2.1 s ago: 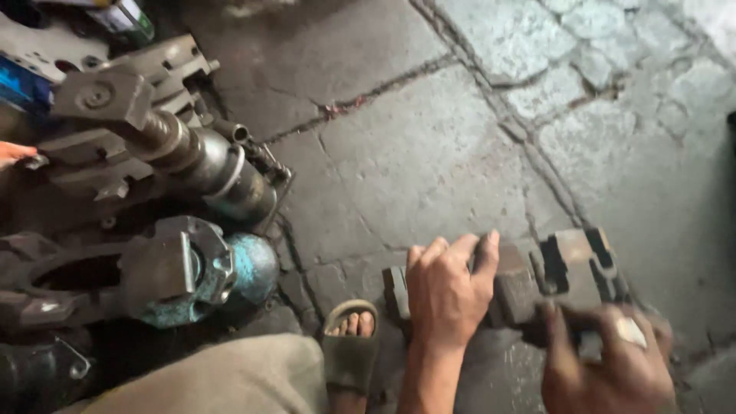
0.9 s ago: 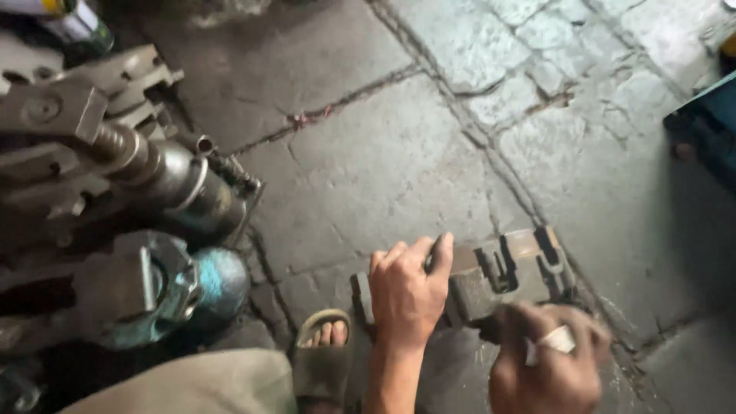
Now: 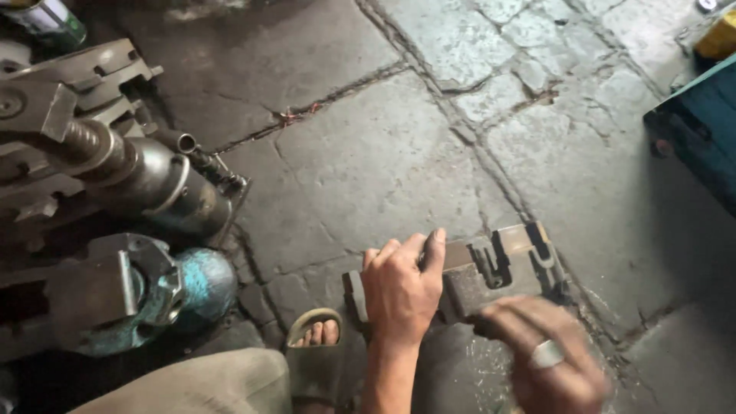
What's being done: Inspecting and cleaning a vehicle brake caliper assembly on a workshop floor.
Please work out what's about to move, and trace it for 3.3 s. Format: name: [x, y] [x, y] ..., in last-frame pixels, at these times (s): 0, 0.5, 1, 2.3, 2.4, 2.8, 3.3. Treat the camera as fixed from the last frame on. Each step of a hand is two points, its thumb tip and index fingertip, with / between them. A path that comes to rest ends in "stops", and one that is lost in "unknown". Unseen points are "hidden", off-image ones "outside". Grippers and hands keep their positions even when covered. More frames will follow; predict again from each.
small dark piece of sandpaper: [483, 325] [510, 326] hidden hidden [473, 302] hidden hidden
right hand: [515, 317]/[501, 305] [531, 310]/[516, 301] [514, 324]/[495, 315] [521, 317]/[500, 301] [503, 319]/[482, 300] [495, 301]/[479, 283] [487, 287]/[484, 275]

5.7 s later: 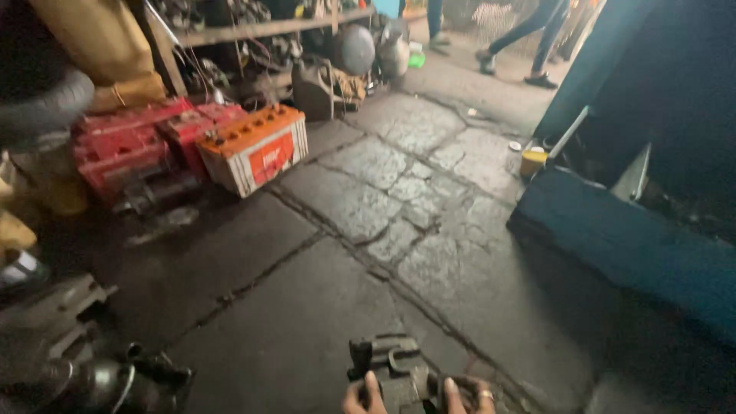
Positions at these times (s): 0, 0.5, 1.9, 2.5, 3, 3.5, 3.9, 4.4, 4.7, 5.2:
grey metal brake caliper assembly: hidden [412, 411] [399, 412] outside outside outside outside outside outside outside
small dark piece of sandpaper: hidden [452, 391] [430, 363] [439, 392] [431, 373] [429, 365] [433, 373] [458, 380] [445, 378] [438, 401]

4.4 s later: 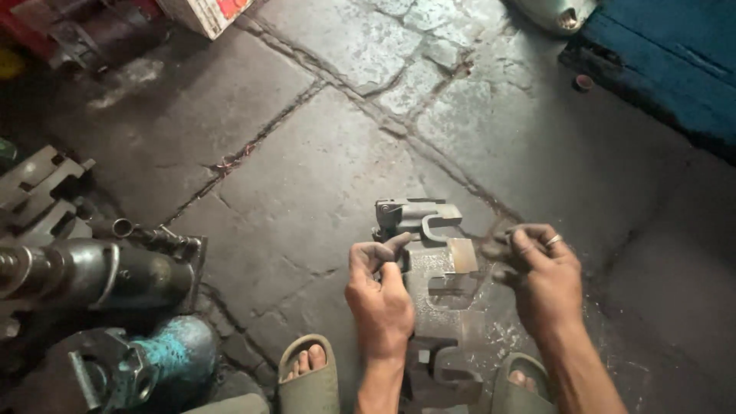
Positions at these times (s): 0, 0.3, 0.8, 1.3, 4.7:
grey metal brake caliper assembly: [435, 301] [441, 305] [436, 314] [416, 332] [381, 317]
small dark piece of sandpaper: [501, 245] [484, 242] [475, 269] [449, 325] [405, 383]
left hand: [387, 261]/[389, 256] [387, 264]/[390, 259] [384, 286]/[388, 274] [366, 328]/[352, 310] [338, 375]/[322, 361]
right hand: [514, 233]/[507, 232] [491, 240]/[485, 230] [479, 262]/[465, 256] [465, 343]/[450, 336] [414, 407]/[415, 407]

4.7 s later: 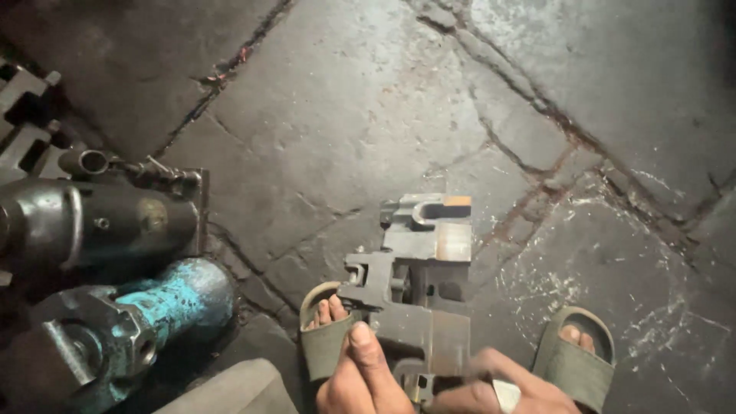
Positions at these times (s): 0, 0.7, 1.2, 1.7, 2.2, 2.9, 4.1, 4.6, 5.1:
grey metal brake caliper assembly: [416, 301] [413, 304] [425, 312] [421, 311] [415, 312] [490, 372] [454, 328] [385, 321] [412, 319]
small dark piece of sandpaper: [446, 385] [448, 390] [455, 391] [454, 411] [453, 396] [509, 359] [565, 290] [496, 298] [515, 303]
left hand: [364, 380]/[344, 350] [363, 335]/[343, 313] [355, 343]/[341, 314] [363, 336]/[336, 318] [377, 329]/[373, 322] [510, 252]/[472, 275] [492, 271]/[491, 240] [302, 267]/[314, 242] [365, 233]/[354, 257]
right hand: outside/[458, 413] [488, 402]/[476, 405] [471, 405]/[466, 374] outside [479, 402]/[466, 387] [514, 366]/[525, 347] [575, 285]/[565, 274] [495, 292]/[483, 284] [531, 290]/[516, 283]

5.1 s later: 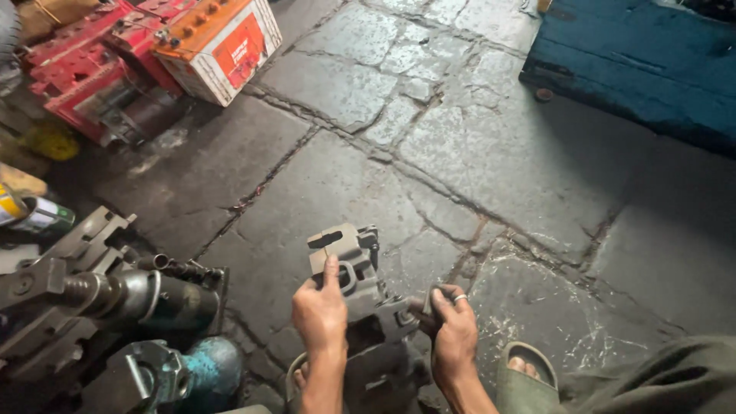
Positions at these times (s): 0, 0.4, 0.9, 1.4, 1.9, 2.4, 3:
small dark piece of sandpaper: [435, 302] [425, 302] [392, 315] [383, 317] [399, 360] [394, 312] [411, 363]
left hand: [331, 257]/[330, 283] [345, 256]/[343, 290] [348, 255]/[344, 292] [345, 254]/[342, 287] [347, 255]/[344, 279] [350, 258]/[348, 287] [357, 273]/[355, 295]
right hand: [441, 291]/[434, 290] [429, 296]/[424, 292] [396, 322]/[405, 315] [388, 326]/[396, 327] [399, 357]/[406, 364] [396, 325]/[405, 330] [408, 365]/[415, 371]

